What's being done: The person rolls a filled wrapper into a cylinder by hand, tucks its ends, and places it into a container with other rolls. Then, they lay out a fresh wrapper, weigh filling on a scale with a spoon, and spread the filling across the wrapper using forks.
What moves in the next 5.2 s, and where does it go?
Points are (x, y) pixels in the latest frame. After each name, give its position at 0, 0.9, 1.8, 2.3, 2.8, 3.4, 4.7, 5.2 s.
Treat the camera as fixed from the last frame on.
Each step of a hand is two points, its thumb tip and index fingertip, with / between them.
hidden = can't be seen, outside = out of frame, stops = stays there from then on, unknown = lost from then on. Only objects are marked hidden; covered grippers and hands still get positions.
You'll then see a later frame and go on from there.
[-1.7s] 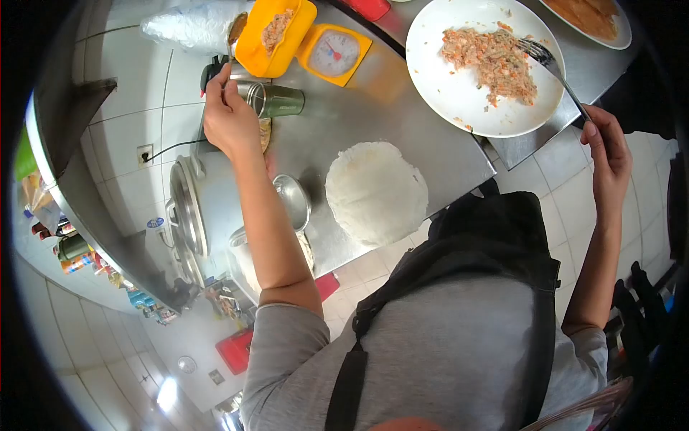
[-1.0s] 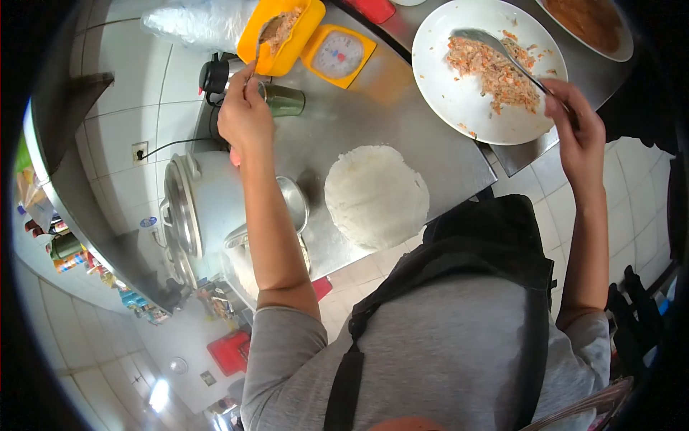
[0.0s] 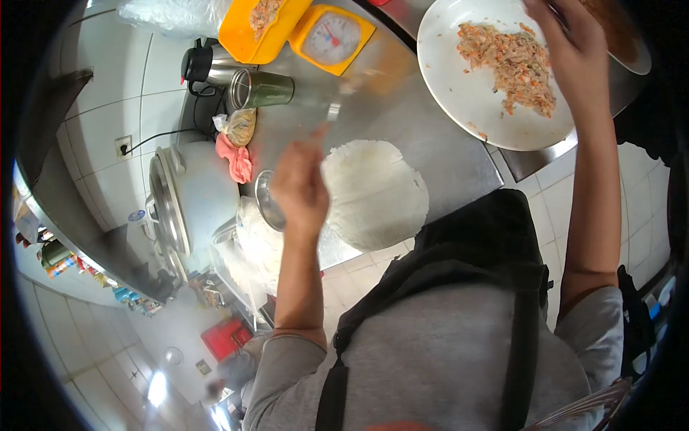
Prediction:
metal spoon: (335, 108) (441, 79) (441, 69) (452, 110) (463, 110) (324, 10) (223, 25) (238, 6)
metal fork: (553, 11) (541, 92) (535, 94) (520, 127) (549, 124) (565, 108) (574, 111) (563, 95)
left hand: (306, 155)/(317, 127) (413, 95)/(429, 78) (403, 85)/(424, 74) (419, 114)/(433, 103) (439, 113)/(447, 102) (301, 38)/(313, 23) (209, 63)/(210, 45) (217, 37)/(222, 21)
right hand: outside (572, 133)/(567, 109) (570, 127)/(565, 108) (556, 144)/(549, 133) (587, 145)/(581, 132) (599, 137)/(591, 122) (604, 145)/(598, 129) (600, 130)/(592, 113)

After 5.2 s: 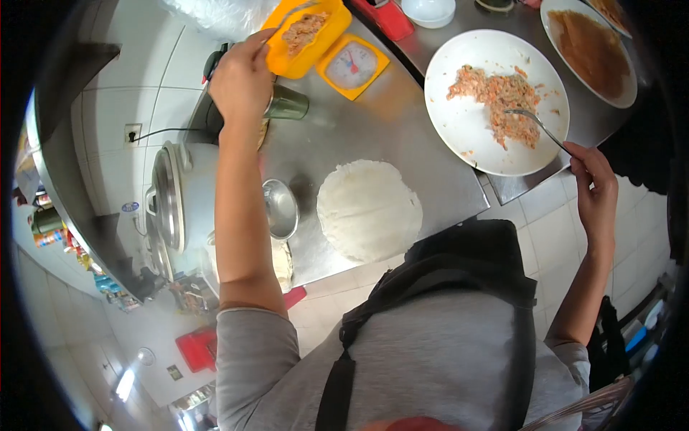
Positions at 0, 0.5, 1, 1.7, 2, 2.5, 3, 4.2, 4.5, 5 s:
metal spoon: (282, 22) (247, 44) (275, 45) (292, 55) (273, 47) (271, 51) (271, 50) (250, 42) (285, 50) (261, 49)
metal fork: (545, 129) outside (307, 0) outside outside (311, 11) (305, 26) outside (330, 8) outside
portion of minced filling: (304, 31) (304, 31) (298, 33) (312, 34) (306, 36) (302, 34) (299, 30) (298, 30) (300, 32) (284, 24)
left hand: (259, 46)/(265, 32) (234, 62)/(238, 52) (264, 70)/(272, 51) (276, 63)/(284, 56) (257, 59)/(262, 53) (260, 67)/(265, 57) (260, 67)/(264, 60) (238, 60)/(241, 53) (269, 64)/(275, 58) (248, 56)/(259, 51)
right hand: (576, 158)/(569, 143) outside outside outside outside outside (337, 3)/(315, 6) outside outside outside

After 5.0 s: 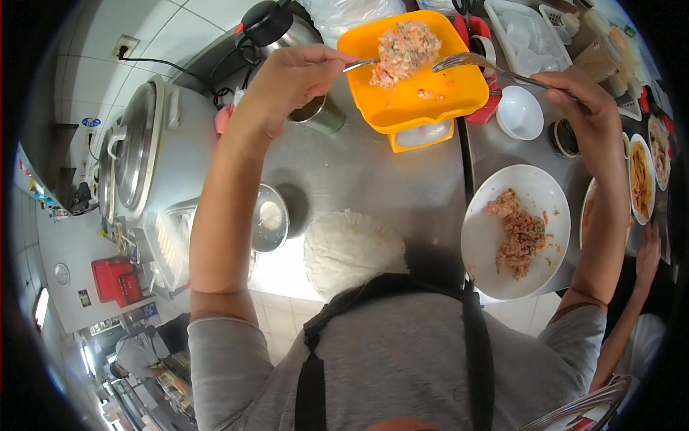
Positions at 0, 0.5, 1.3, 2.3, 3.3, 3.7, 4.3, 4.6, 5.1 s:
metal spoon: (361, 64) (293, 228) (313, 276) (328, 275) (344, 291) (324, 284) (342, 285) (337, 290) (359, 281)
metal fork: (495, 68) (517, 194) (376, 292) (381, 293) (397, 301) (391, 303) (379, 293) (379, 295) (393, 297)
portion of minced filling: (406, 53) (335, 215) (338, 276) (348, 277) (355, 287) (354, 280) (353, 279) (354, 284) (362, 282)
left hand: (341, 65)/(353, 61) (269, 237)/(281, 222) (298, 286)/(305, 281) (309, 279)/(320, 273) (320, 297)/(335, 296) (303, 293)/(313, 287) (320, 292)/(333, 288) (315, 298)/(328, 295) (336, 285)/(351, 284)
right hand: (551, 90)/(539, 75) (526, 229)/(524, 212) (407, 311)/(387, 298) (405, 313)/(394, 302) (417, 314)/(411, 307) (411, 318)/(404, 311) (398, 309)/(390, 301) (398, 310)/(391, 303) (411, 313)/(406, 305)

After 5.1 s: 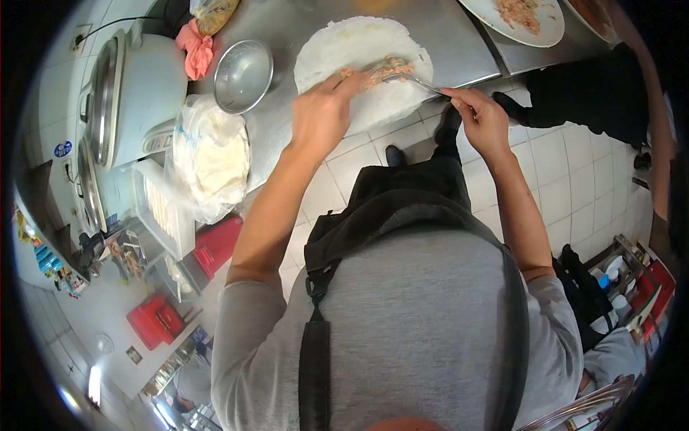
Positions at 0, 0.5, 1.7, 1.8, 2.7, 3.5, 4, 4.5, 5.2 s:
metal spoon: (371, 68) (363, 86) (358, 91) (348, 85) (376, 80) (318, 97) (318, 102) (316, 106) (322, 107)
metal fork: (422, 83) (438, 88) (410, 100) (409, 97) (430, 86) (414, 89) (381, 98) (378, 94) (394, 96)
portion of minced filling: (377, 73) (367, 79) (364, 79) (364, 79) (366, 77) (364, 81) (360, 83) stops
left hand: (348, 88)/(364, 77) (339, 109)/(352, 93) (331, 118)/(348, 98) (328, 114)/(344, 92) (350, 100)/(362, 84) (295, 123)/(309, 103) (301, 134)/(311, 111) (297, 133)/(306, 116) (299, 135)/(316, 113)
right hand: (454, 97)/(442, 86) (472, 102)/(462, 90) (452, 116)/(435, 101) (450, 116)/(431, 100) (464, 101)/(453, 87) (447, 105)/(435, 94) (413, 109)/(398, 98) (414, 106)/(398, 95) (429, 106)/(412, 94)

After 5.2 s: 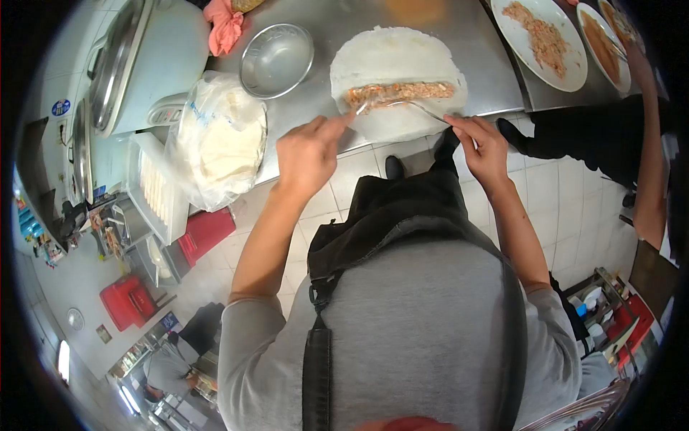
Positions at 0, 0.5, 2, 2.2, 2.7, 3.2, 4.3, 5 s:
metal spoon: (361, 109) (393, 101) (410, 97) (408, 98) (404, 88) (388, 101) (336, 107) (347, 108)
metal fork: (428, 112) (451, 110) (461, 108) (464, 111) (456, 118) (446, 113) (388, 113) (416, 117)
left hand: (331, 133)/(354, 114) (368, 120)/(385, 106) (383, 117)/(397, 102) (387, 115)/(401, 101) (381, 110)/(397, 96) (360, 116)/(379, 102) (314, 127)/(328, 111) (321, 131)/(336, 112)
right hand: (459, 127)/(447, 113) (477, 131)/(470, 119) (484, 125)/(477, 114) (492, 129)/(486, 117) (483, 138)/(478, 126) (469, 132)/(463, 121) (422, 134)/(407, 117) (447, 133)/(437, 120)

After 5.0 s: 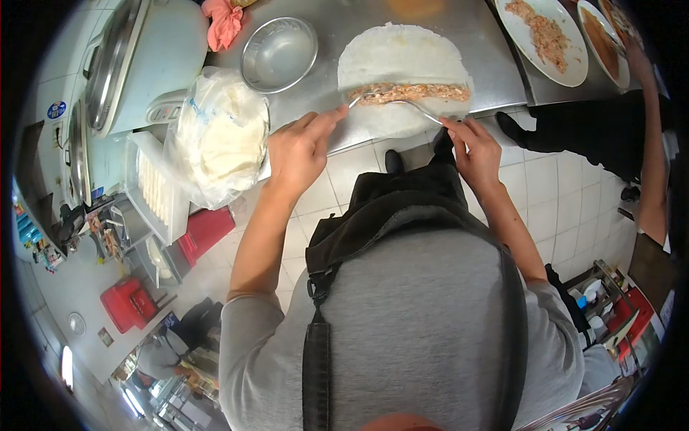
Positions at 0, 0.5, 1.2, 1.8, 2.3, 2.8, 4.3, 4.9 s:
metal spoon: (354, 102) (385, 105) (391, 85) (414, 92) (367, 103) (341, 104) (333, 99) (337, 104)
metal fork: (422, 111) (431, 112) (448, 118) (464, 113) (423, 109) (407, 121) (400, 118) (404, 114)
left hand: (327, 125)/(343, 106) (356, 126)/(373, 111) (363, 112)/(383, 95) (392, 109)/(410, 98) (341, 125)/(359, 110) (320, 126)/(331, 109) (313, 126)/(324, 108) (317, 129)/(329, 113)
right hand: (452, 127)/(443, 114) (459, 130)/(450, 117) (475, 137)/(469, 125) (488, 132)/(483, 120) (452, 126)/(443, 113) (439, 135)/(427, 123) (432, 136)/(421, 120) (434, 132)/(423, 115)

